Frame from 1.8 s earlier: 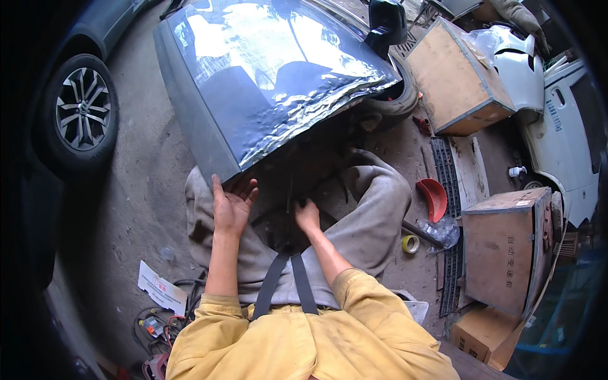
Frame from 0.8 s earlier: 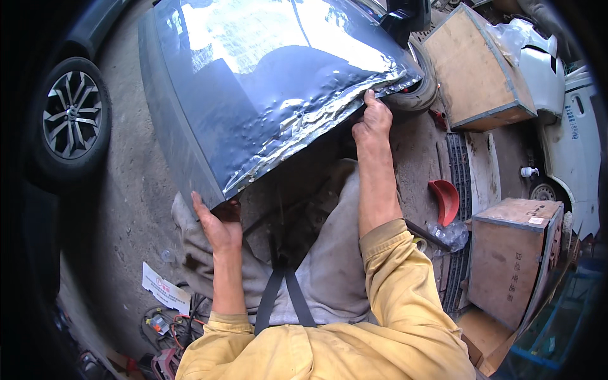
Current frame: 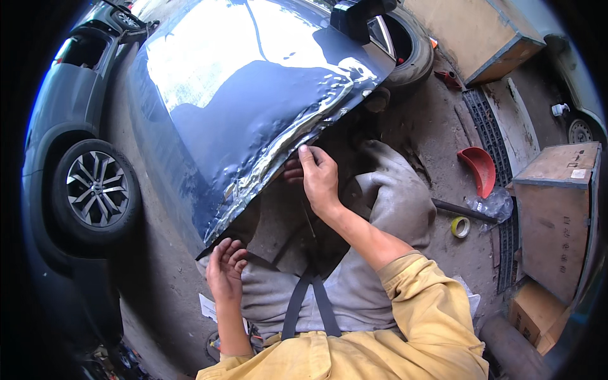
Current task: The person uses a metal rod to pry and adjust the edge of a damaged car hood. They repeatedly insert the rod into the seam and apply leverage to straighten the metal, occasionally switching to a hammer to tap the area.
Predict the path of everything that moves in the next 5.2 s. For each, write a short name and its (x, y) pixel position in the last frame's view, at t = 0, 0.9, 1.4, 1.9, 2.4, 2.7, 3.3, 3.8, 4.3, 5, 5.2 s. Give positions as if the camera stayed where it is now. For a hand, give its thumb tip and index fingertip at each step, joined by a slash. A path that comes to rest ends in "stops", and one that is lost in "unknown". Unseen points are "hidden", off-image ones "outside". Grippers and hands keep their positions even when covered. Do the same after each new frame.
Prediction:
metal pick hammer: hidden hidden (343, 228) (347, 207) (358, 139) (446, 177) (364, 126) (396, 101) (381, 168) (364, 233) (365, 231)
left hand: (211, 243)/(225, 236) (354, 89)/(354, 65) (334, 102)/(332, 76) (335, 83)/(335, 64) (307, 130)/(290, 91) (306, 130)/(291, 91) unknown
right hand: (304, 148)/(298, 157) (323, 249)/(322, 249) (343, 229)/(343, 225) (346, 202)/(346, 204) (364, 148)/(369, 151) (408, 153)/(406, 154) (360, 139)/(366, 145) (384, 124)/(388, 131) (372, 168)/(375, 177) (349, 223)/(348, 227) (349, 224)/(348, 228)

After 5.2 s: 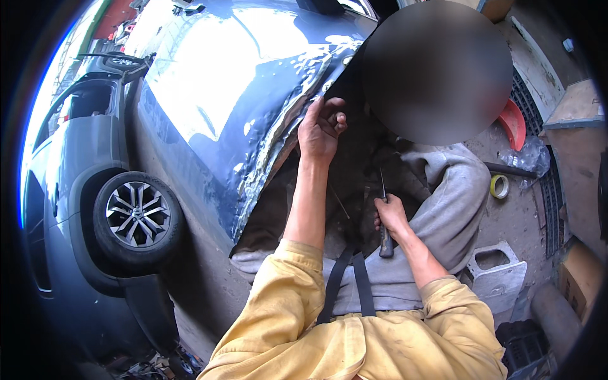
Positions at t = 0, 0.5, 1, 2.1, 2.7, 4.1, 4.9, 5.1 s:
right hand: (375, 199)/(376, 204) (375, 200)/(374, 203) (373, 199)/(373, 203) (336, 88)/(341, 94) (328, 80)/(335, 88) (369, 190)/(366, 190) stops

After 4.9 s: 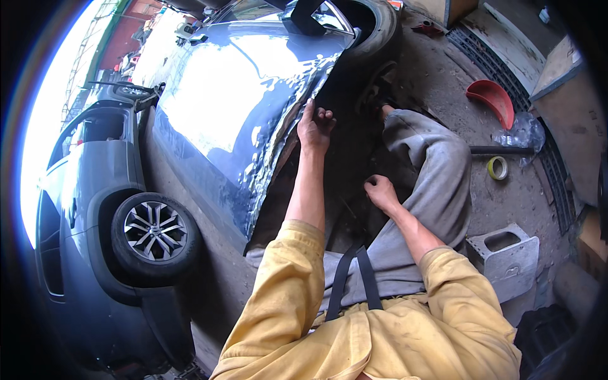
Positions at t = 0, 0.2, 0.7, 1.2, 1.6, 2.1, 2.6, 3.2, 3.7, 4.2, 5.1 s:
dented blue-grey car door with side mirror: (236, 91) (236, 91) (236, 91) (236, 91) (236, 91) (236, 91) (236, 91) (236, 91) (236, 91) (236, 91) (234, 129)
left hand: (308, 100)/(315, 109) (308, 100)/(315, 110) (304, 105)/(311, 111) (290, 123)/(300, 125) (274, 99)/(281, 93) (272, 75)/(256, 68) (302, 68)/(284, 59) (335, 113)/(321, 83) (278, 206)/(265, 190) (257, 235)/(247, 227) (260, 249)/(252, 238)
right hand: (366, 184)/(366, 184) (367, 184)/(366, 183) (370, 183)/(371, 184) (374, 186)/(376, 185) (378, 190)/(382, 186) (363, 196)/(368, 193) (362, 193)/(367, 190) (365, 192)/(368, 190) (365, 192)/(367, 190) (378, 211)/(376, 208) (311, 120)/(305, 122)

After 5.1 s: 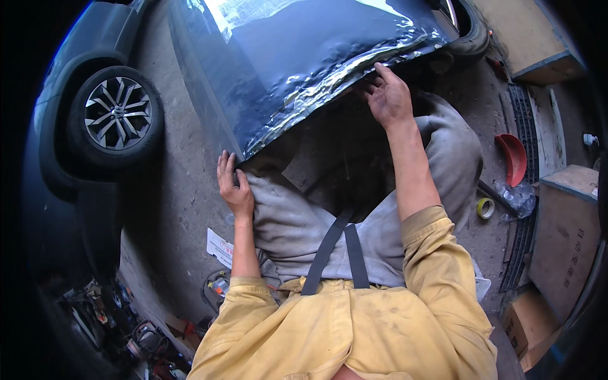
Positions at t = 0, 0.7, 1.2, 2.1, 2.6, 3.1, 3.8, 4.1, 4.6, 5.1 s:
dented blue-grey car door with side mirror: (280, 24) (283, 19) (283, 18) (284, 24) (283, 23) (283, 23) (299, 11) stops

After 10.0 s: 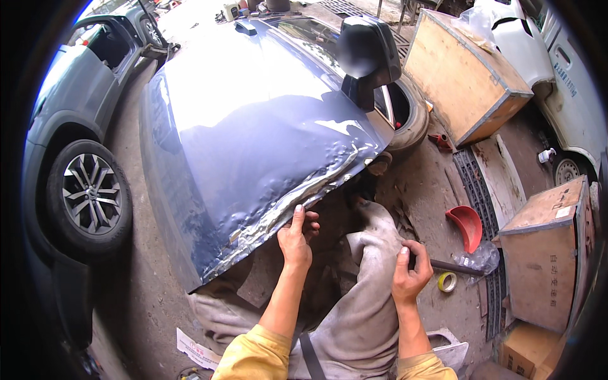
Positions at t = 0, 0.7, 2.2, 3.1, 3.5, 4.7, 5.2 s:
left hand: (299, 207)/(306, 209) (289, 207)/(302, 207) (275, 226)/(285, 223) (262, 230)/(272, 217) (272, 218)/(280, 210) (288, 222)/(300, 217) (301, 214)/(312, 205)
right hand: (406, 251)/(406, 244) (408, 250)/(407, 245) (409, 250)/(408, 245) (403, 249)/(401, 243) (401, 250)/(400, 243) (365, 255)/(367, 249) (355, 258)/(359, 251)

